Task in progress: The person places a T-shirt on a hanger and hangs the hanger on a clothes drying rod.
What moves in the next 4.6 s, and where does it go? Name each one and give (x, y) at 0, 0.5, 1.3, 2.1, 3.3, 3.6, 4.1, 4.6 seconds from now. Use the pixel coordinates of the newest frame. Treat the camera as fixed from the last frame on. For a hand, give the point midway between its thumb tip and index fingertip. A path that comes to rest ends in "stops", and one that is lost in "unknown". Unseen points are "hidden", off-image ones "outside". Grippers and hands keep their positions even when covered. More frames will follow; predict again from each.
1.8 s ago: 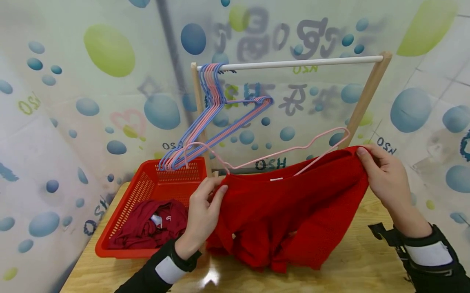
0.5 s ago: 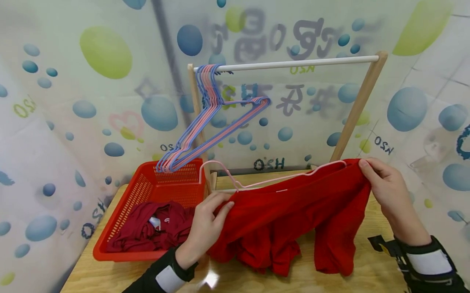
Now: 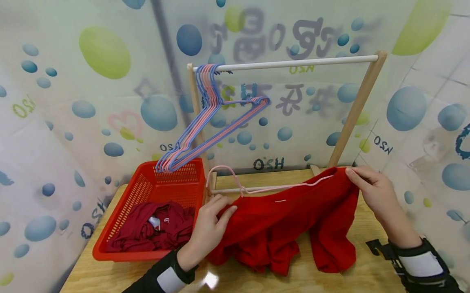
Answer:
red T-shirt: (288, 220) (287, 221) (285, 225) (285, 228) stops
pink hanger: (251, 199) (251, 200) (251, 201) (254, 202) (257, 203) (259, 204) (263, 204) (265, 203)
left hand: (244, 207) (244, 207) (246, 206) (249, 207) (253, 207) (255, 206) (258, 204) (259, 205)
right hand: (348, 172) (347, 176) (339, 182) (333, 190) (323, 198) (320, 198) (317, 199) (311, 199)

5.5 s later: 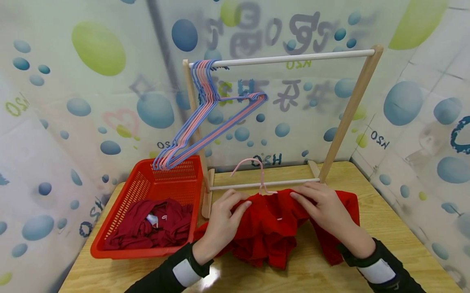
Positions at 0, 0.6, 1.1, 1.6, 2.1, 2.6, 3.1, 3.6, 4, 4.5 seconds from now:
pink hanger: (264, 199) (267, 199) (271, 199) (277, 199) (281, 199) (287, 198) (294, 196) (297, 195) (300, 194) (294, 194)
left hand: (258, 201) (260, 201) (263, 201) (269, 202) (252, 200) (225, 214) (215, 219) (208, 206) (209, 202) (222, 197)
right hand: (297, 197) (295, 194) (298, 195) (304, 194) (308, 195) (315, 194) (322, 192) (323, 193) (327, 193) (320, 192)

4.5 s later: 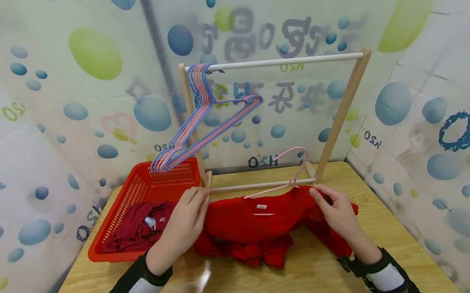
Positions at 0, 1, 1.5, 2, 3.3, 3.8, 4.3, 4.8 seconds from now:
pink hanger: (289, 193) (277, 198) (270, 195) (265, 193) (257, 191) (255, 190) (259, 193) (261, 194)
left hand: (219, 197) (228, 212) (223, 210) (220, 210) (215, 209) (214, 209) (215, 211) (218, 212)
right hand: (315, 190) (302, 195) (313, 194) (325, 194) (347, 198) (352, 197) (349, 204) (326, 195)

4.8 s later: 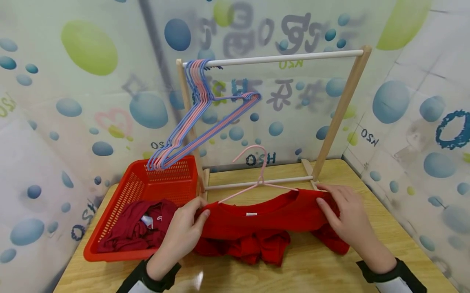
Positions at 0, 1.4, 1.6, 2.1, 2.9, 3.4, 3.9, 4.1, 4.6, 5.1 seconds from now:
red T-shirt: (267, 224) (273, 216) (275, 214) (285, 202) (309, 183) (321, 169) (321, 169) (320, 171) stops
pink hanger: (260, 193) (290, 177) (294, 175) (302, 159) (333, 119) (345, 100) (333, 98) (329, 100) (327, 104) (326, 104)
left hand: (216, 211) (208, 205) (208, 200) (216, 205) (219, 205) (218, 205) (217, 205) (216, 205) (214, 204) (211, 203)
right hand: (324, 194) (343, 187) (346, 189) (357, 184) (385, 160) (399, 140) (386, 130) (381, 132) (377, 134) (375, 131)

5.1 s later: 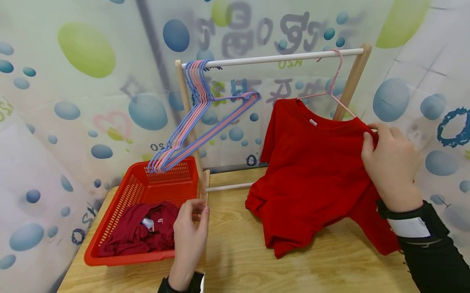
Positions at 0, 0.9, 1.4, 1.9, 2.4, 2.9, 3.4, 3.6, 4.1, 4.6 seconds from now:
blue hanger: hidden hidden hidden hidden (211, 123) (213, 124) (218, 124) (222, 124) (228, 122) (234, 119)
left hand: (212, 205) (202, 204) stops
right hand: (376, 130) (273, 139) (225, 144) (202, 137) (195, 129) (200, 125) (205, 125) (210, 124) (217, 119) (224, 118)

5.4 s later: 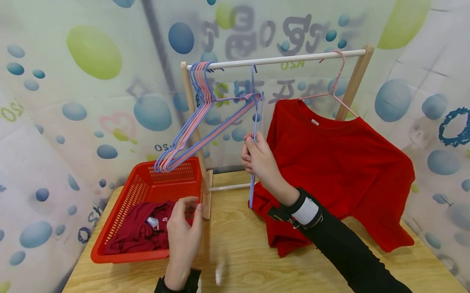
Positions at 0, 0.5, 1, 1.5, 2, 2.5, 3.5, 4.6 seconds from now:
blue hanger: (257, 130) (266, 153) (270, 164) (276, 171) (278, 172) (276, 176) (280, 183) (278, 192)
left hand: (205, 203) (205, 203) (203, 202) (205, 202) (205, 202) (205, 202) (204, 202) (167, 208)
right hand: (251, 139) (265, 162) (276, 179) (286, 187) (291, 188) (295, 189) (307, 191) (306, 199)

